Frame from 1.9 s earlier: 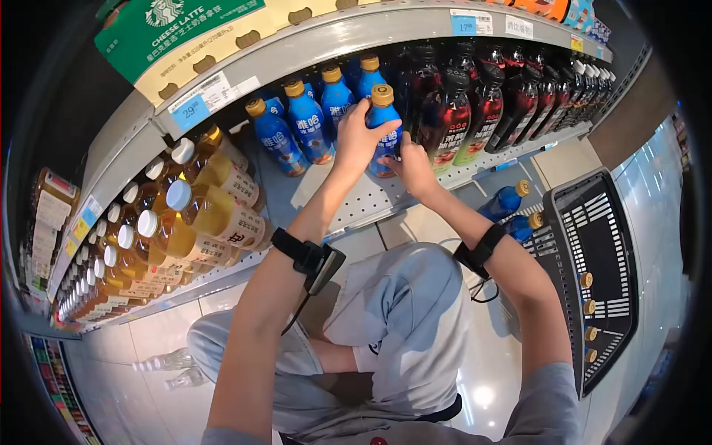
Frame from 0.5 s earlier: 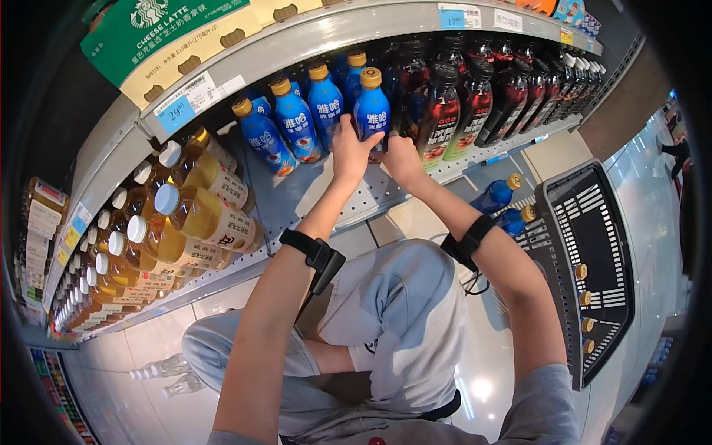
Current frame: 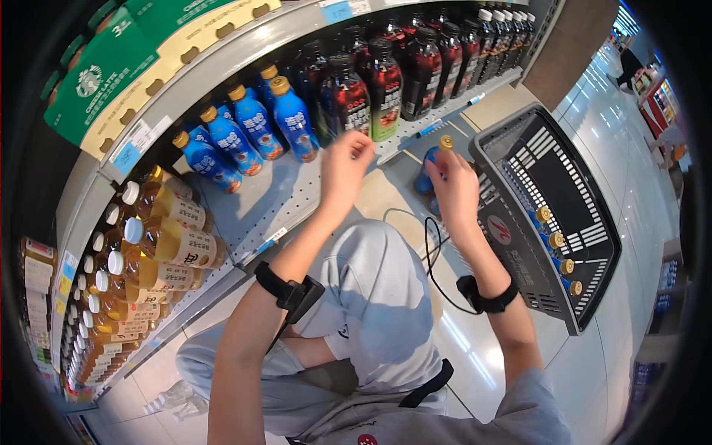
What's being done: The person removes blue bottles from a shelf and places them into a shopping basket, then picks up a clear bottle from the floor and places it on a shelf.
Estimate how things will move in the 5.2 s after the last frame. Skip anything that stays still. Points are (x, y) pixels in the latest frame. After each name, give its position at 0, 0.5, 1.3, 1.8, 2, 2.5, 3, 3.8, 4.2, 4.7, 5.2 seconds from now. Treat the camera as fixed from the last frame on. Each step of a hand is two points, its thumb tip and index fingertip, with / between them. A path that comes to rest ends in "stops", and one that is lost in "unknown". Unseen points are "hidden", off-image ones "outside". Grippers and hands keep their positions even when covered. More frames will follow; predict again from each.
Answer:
blue bottle with gold cap: (436, 205) (459, 187) (364, 196) (249, 176) (237, 163) (242, 145) (253, 141) (217, 172) stops
blue bottle with gold cap: (432, 164) (432, 164) (432, 164) (432, 164) (432, 164) (432, 164) (432, 164) (409, 181) (274, 192) (229, 182) (233, 167)
left hand: (373, 146)/(369, 144) (444, 202)/(439, 198) (391, 196)/(360, 156) (284, 170)/(253, 152) (269, 157)/(243, 141) (271, 142)/(247, 129) (271, 142)/(241, 130) (348, 191)/(338, 181) (290, 200)/(257, 173) (239, 173)/(214, 165) (239, 156)/(218, 147)
right hand: (430, 165)/(437, 162) (458, 178)/(474, 165) (355, 162)/(381, 140) (242, 150)/(262, 126) (234, 138)/(250, 119) (237, 118)/(252, 109) (319, 128)/(330, 128) (414, 161)/(413, 148) (262, 174)/(257, 149) (207, 168)/(209, 151) (212, 144)/(216, 126)

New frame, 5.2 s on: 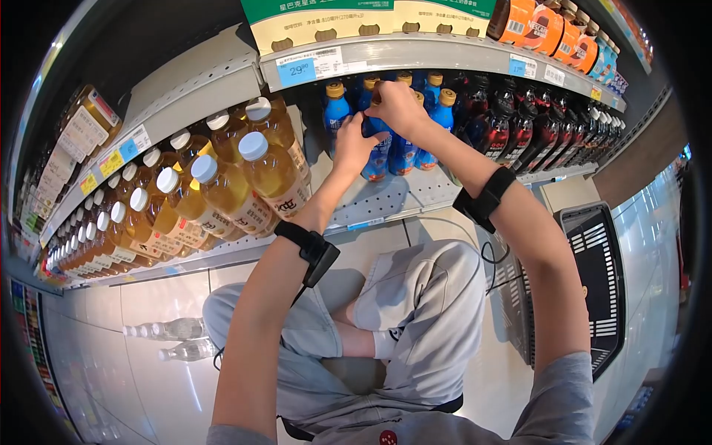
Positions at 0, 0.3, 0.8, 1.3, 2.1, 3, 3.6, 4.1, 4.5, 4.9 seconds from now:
blue bottle with gold cap: (336, 112) (336, 104) (338, 122) (341, 136) (344, 147) (341, 147) (342, 148) (346, 156) stops
left hand: (386, 135)/(366, 117) (370, 126)/(358, 113) (348, 102)/(333, 99) (348, 112)/(334, 110) (313, 87)/(311, 91) (347, 82)/(332, 85) (340, 98)/(339, 95) (338, 98)/(343, 85) (341, 100)/(338, 86) (342, 103)/(338, 90)
right hand: (370, 112)/(378, 98) (368, 115)/(377, 104) (366, 114)/(376, 109) (367, 112)/(376, 108) (332, 114)/(341, 98) (334, 131)/(348, 107) (333, 132)/(343, 104) (342, 124)/(350, 108) (346, 134)/(355, 119) (348, 132)/(351, 110)

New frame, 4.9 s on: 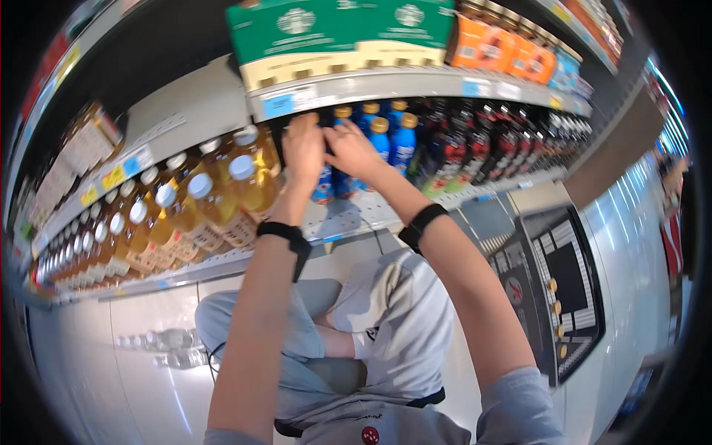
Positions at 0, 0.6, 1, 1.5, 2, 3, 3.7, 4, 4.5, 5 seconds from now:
blue bottle with gold cap: (322, 178) (316, 161) stops
gray plastic shopping basket: (553, 289) (553, 289) (555, 291) (546, 293) (530, 296) (520, 292) stops
blue bottle with gold cap: (561, 350) (561, 350) (561, 350) (561, 350) (561, 350) (535, 362) (570, 353) (487, 293) (341, 201) (326, 192)
left hand: (316, 130)/(313, 118) (507, 260)/(508, 253) (546, 311)/(549, 307) (530, 327)/(531, 320) (519, 332)/(519, 325) (540, 356)/(542, 354) (543, 365)/(573, 323) (472, 312)/(474, 267) (355, 216)/(321, 194) (340, 202)/(310, 187)
right hand: (322, 155)/(324, 136) (537, 292)/(553, 284) (542, 315)/(549, 311) (527, 329)/(533, 325) (516, 335)/(523, 329) (528, 369)/(539, 365) (578, 372)/(602, 357) (500, 316)/(523, 279) (336, 200)/(343, 172) (322, 186)/(328, 167)

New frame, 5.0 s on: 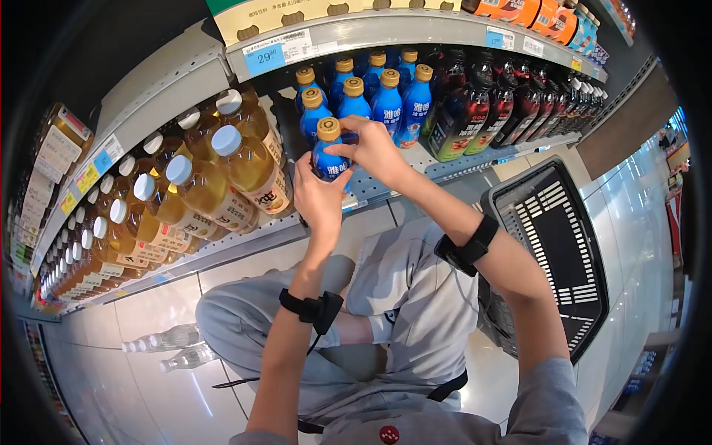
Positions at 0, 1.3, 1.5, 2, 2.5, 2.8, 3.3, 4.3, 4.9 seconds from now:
blue bottle with gold cap: (531, 278) (531, 278) (531, 278) (531, 278) (533, 279) (546, 274) (588, 230) (375, 144) (374, 147)
left hand: (349, 170)/(311, 156) (365, 185)/(325, 161) (443, 212)/(440, 195) (554, 279)/(559, 271) (540, 275)/(548, 266) (554, 280)/(558, 262) (575, 256)/(577, 207) (386, 165)/(358, 139) (381, 134)/(367, 118)
right hand: (326, 154)/(332, 130) (367, 167)/(375, 147) (446, 208)/(447, 196) (555, 287)/(561, 279) (537, 283)/(544, 271) (559, 278)/(569, 270) (627, 246)/(649, 225) (377, 141)/(391, 123) (380, 160)/(390, 133)

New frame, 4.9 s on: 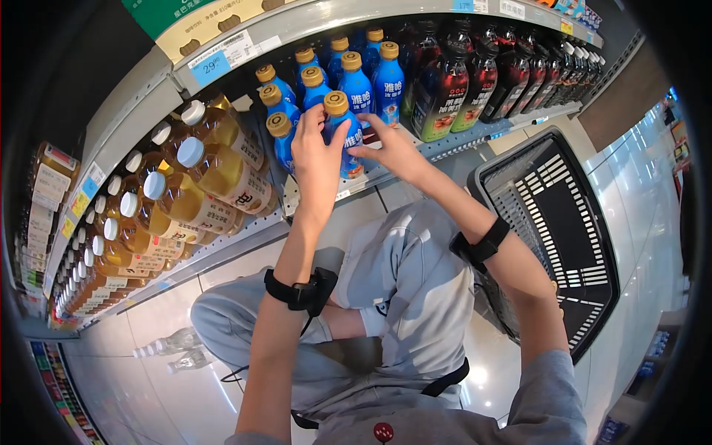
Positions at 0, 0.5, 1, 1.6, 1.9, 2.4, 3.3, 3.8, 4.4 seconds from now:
blue bottle with gold cap: (542, 290) (542, 290) (542, 290) (542, 289) (548, 290) (565, 275) (385, 124) (379, 127) (376, 125)
left hand: (343, 122)/(326, 107) (334, 121)/(318, 106) (407, 157)/(399, 130) (560, 259)/(560, 257) (550, 277)/(549, 276) (553, 282)/(566, 261) (382, 107)/(371, 87) (371, 107)/(367, 88) (372, 102)/(371, 82)
right hand: (348, 149)/(358, 118) (335, 155)/(353, 120) (416, 165)/(429, 147) (548, 272)/(554, 266) (544, 290)/(554, 279) (573, 274)/(583, 261) (383, 97)/(378, 80) (375, 97)/(373, 78) (376, 91)/(371, 75)

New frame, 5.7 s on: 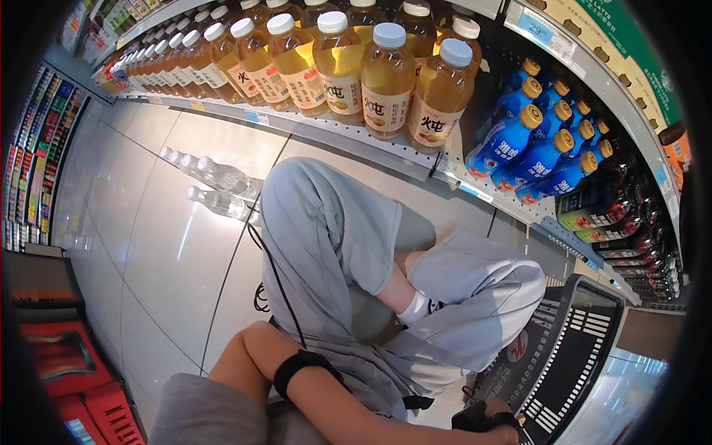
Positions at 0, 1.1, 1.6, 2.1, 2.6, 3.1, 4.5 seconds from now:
blue bottle with gold cap: (523, 415) (523, 415) (523, 415) (519, 412) (571, 429) (632, 335) (587, 203)
left hand: outside (510, 436)/(539, 426) (557, 422)/(570, 419) (541, 415)/(546, 413) (553, 408)/(561, 405) (590, 331)/(623, 296) (569, 233)/(581, 198)

